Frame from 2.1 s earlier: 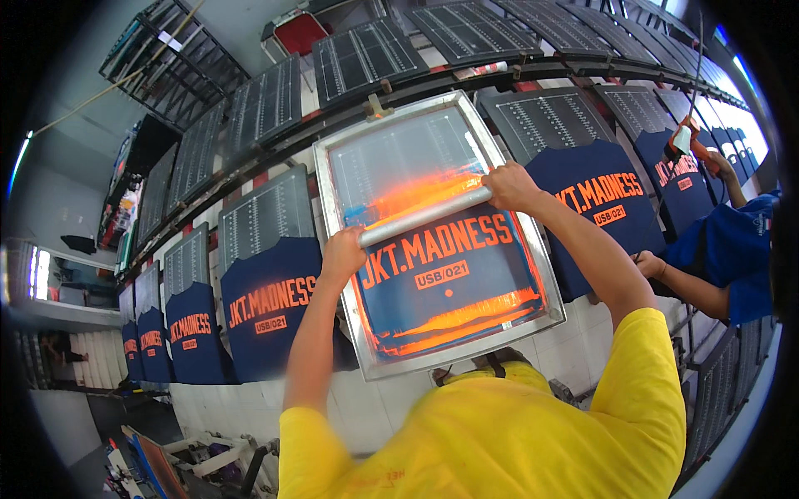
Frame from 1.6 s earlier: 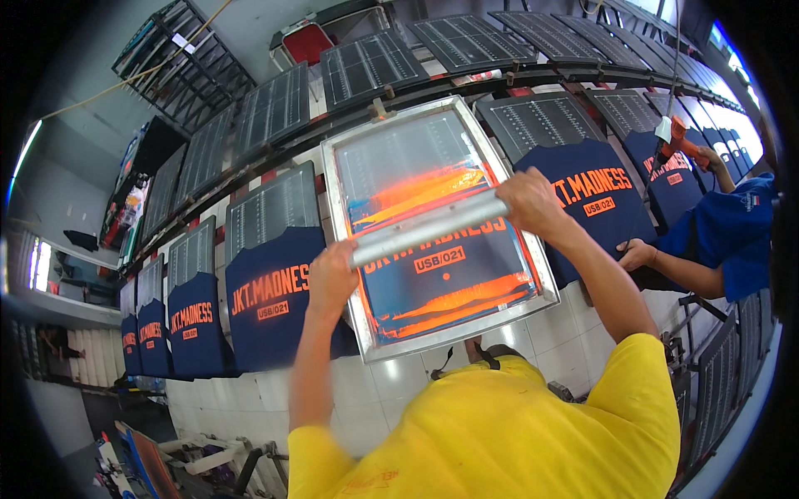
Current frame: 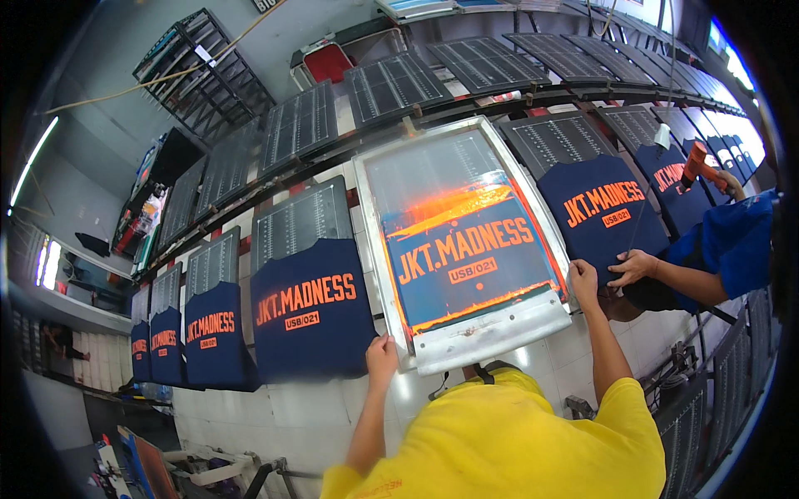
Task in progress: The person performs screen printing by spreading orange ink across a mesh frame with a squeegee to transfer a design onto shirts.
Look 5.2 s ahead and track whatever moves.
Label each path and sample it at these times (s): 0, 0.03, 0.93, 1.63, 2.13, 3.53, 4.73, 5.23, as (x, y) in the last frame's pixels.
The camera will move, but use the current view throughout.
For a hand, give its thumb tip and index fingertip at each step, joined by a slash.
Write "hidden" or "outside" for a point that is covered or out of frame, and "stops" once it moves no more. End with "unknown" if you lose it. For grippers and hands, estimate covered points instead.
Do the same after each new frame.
aluminum squeegee: (492, 334) (492, 334) (492, 334) (492, 334) (492, 334) (492, 334) (492, 334) (311, 370)
metal-framed mesh printing screen: (459, 235) (460, 234) (457, 233) (393, 244) (327, 276) (321, 275) (315, 283) (308, 287)
left hand: (389, 337)/(388, 332) (389, 336)/(388, 332) (384, 332)/(388, 333) (316, 350)/(323, 347) (264, 361)/(270, 360) (261, 358)/(263, 363) (255, 354)/(259, 360) (300, 401)/(312, 407)
right hand: (571, 263)/(569, 266) (571, 263)/(569, 266) (568, 257)/(568, 274) (525, 288)/(527, 307) (431, 314)/(434, 327) (413, 317)/(416, 322) (393, 323)/(398, 309) (337, 380)/(316, 363)

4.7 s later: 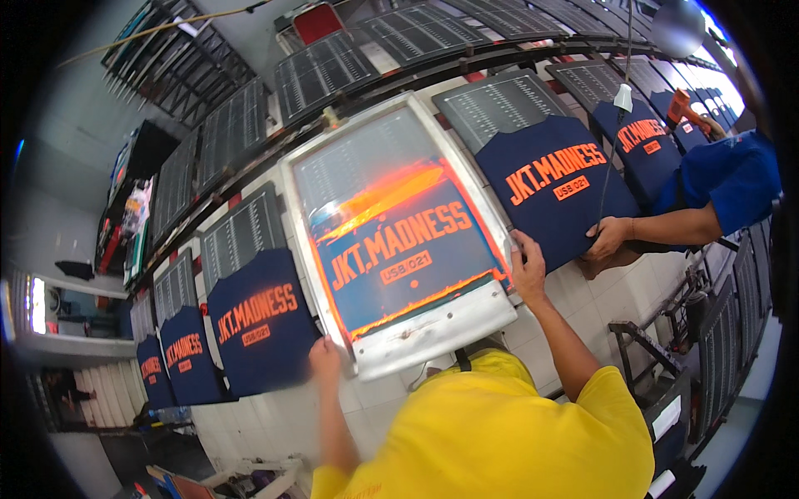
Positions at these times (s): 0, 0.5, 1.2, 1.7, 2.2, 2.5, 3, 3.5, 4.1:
aluminum squeegee: (434, 332) (426, 330) (387, 227) (378, 216) (427, 301) (399, 211) (396, 208) (439, 320) (435, 329)
left hand: (328, 335)/(330, 342) (413, 373)/(425, 377) (430, 346)/(443, 358) (428, 348)/(438, 366) (430, 348)/(439, 363) (430, 351)/(438, 363) (426, 351)/(435, 369) (427, 348)/(434, 365) (425, 359)/(435, 365)
right hand: (512, 250)/(514, 235) (465, 330)/(440, 316) (415, 225)/(406, 214) (400, 215)/(394, 205) (450, 288)/(444, 281) (422, 208)/(414, 199) (418, 208)/(414, 202) (457, 325)/(452, 312) (470, 305)/(472, 283)

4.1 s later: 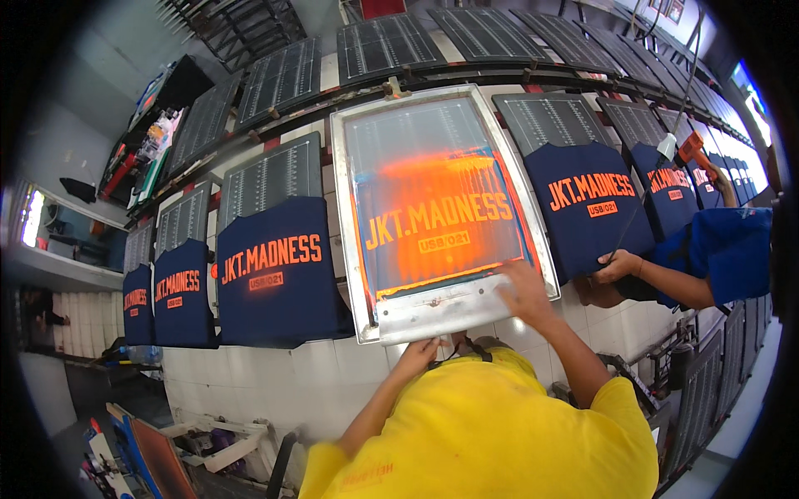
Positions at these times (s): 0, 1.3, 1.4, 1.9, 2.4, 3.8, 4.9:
aluminum squeegee: (454, 311) (458, 307) (458, 307) (456, 302) (464, 296) (440, 191) (439, 259)
left hand: (436, 340)/(445, 348) (351, 314)/(347, 307) (354, 320)/(347, 309) (380, 330)/(390, 307) (387, 315)/(393, 300) (375, 216)/(377, 206) (366, 276)/(373, 262)
right hand: (498, 292)/(504, 271) (546, 252)/(546, 245) (544, 259)/(546, 246) (530, 298)/(518, 273) (536, 291)/(537, 278) (501, 174)/(499, 167) (513, 249)/(510, 241)

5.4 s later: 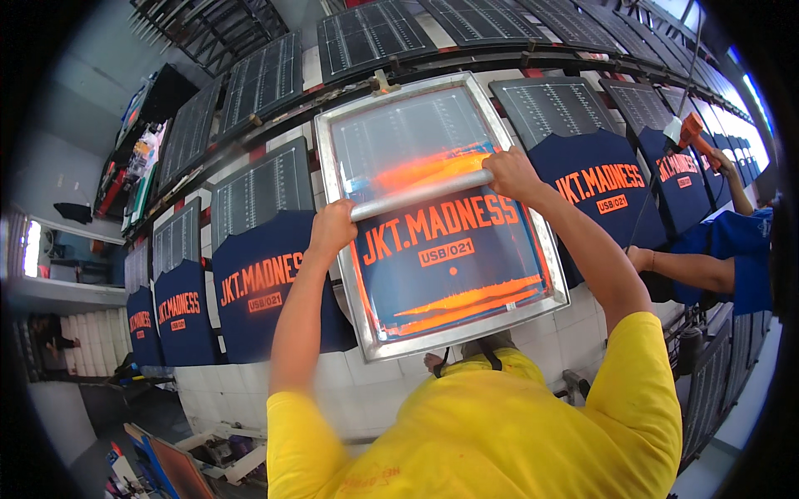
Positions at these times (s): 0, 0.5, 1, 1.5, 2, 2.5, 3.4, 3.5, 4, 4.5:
aluminum squeegee: (422, 195) (461, 315) (442, 238) (427, 190) (439, 222) (460, 317) (464, 324) stops
left hand: (346, 222)/(353, 210) (382, 337)/(390, 322) (366, 267)/(373, 249) (348, 218)/(356, 208) (345, 255)/(350, 238) (388, 346)/(395, 330) (363, 322)/(360, 310) (359, 322)/(358, 311) (353, 311)/(357, 312) (349, 312)/(356, 312)
right hand: (495, 181)/(492, 175) (538, 299)/(533, 289) (520, 227)/(514, 218) (499, 174)/(500, 168) (528, 199)/(529, 198) (536, 304)/(531, 293) (562, 251)/(562, 245) (558, 247)/(557, 243) (553, 241)/(552, 238) (553, 238)/(551, 248)

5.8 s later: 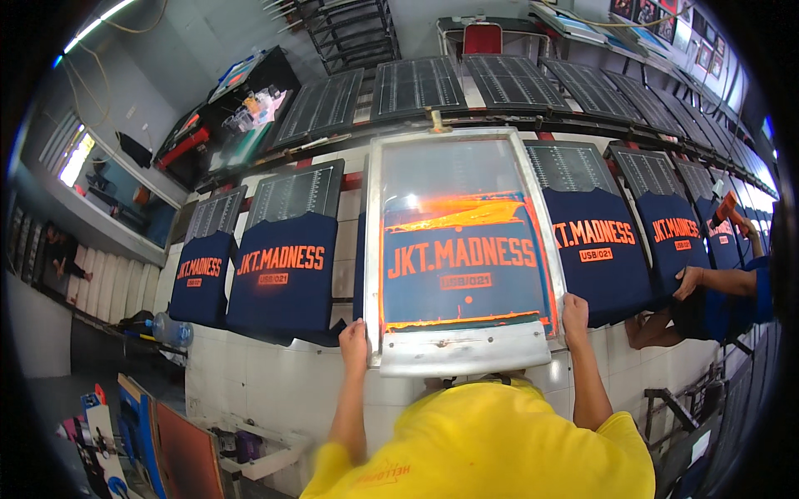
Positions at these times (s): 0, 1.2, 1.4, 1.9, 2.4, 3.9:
aluminum squeegee: (466, 351) (466, 351) (466, 351) (466, 351) (466, 351) (439, 322)
metal-framed mesh printing screen: (459, 241) (431, 231) (437, 235) (435, 236) stops
left hand: (360, 320)/(365, 322) (342, 306)/(346, 310) (343, 308)/(344, 312) (341, 307)/(342, 313) (330, 307)/(333, 317) (427, 348)/(440, 358)
right hand: (568, 296)/(567, 309) (537, 284)/(535, 296) (535, 284)/(532, 293) (531, 282)/(526, 292) (524, 285)/(519, 292) (459, 327)/(452, 314)

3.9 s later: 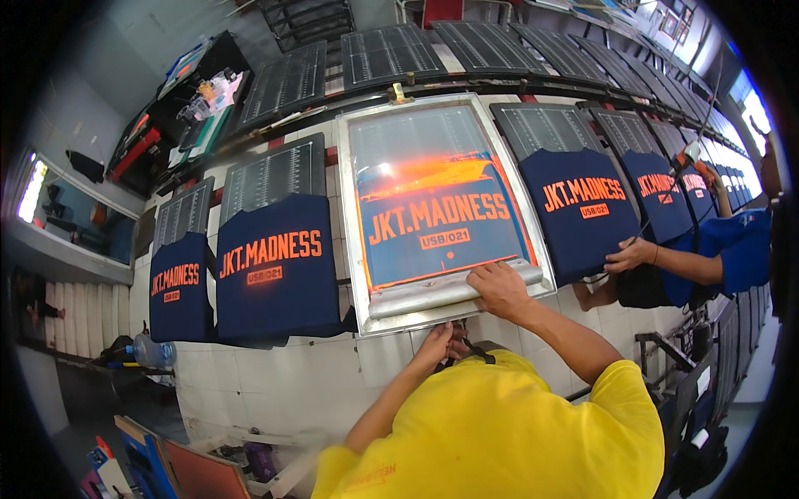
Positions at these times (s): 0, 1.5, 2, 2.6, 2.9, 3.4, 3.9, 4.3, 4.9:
aluminum squeegee: (453, 292) (440, 172) (459, 245) (433, 192) (431, 200) (453, 290) (461, 297) stops
left hand: (449, 322)/(460, 329) (449, 332)/(452, 344) (451, 326)/(452, 341) (452, 322)/(453, 340) (452, 324)/(454, 339) (451, 322)/(453, 339) (448, 323)/(452, 334) (449, 336)/(454, 337) (349, 307)/(344, 300)
right hand: (482, 294)/(475, 282) (459, 175)/(459, 167) (481, 252)/(481, 242) (453, 201)/(453, 190) (451, 208)/(451, 198) (480, 291)/(477, 281) (489, 306)/(484, 288) (483, 323)/(484, 294) (541, 251)/(539, 244)

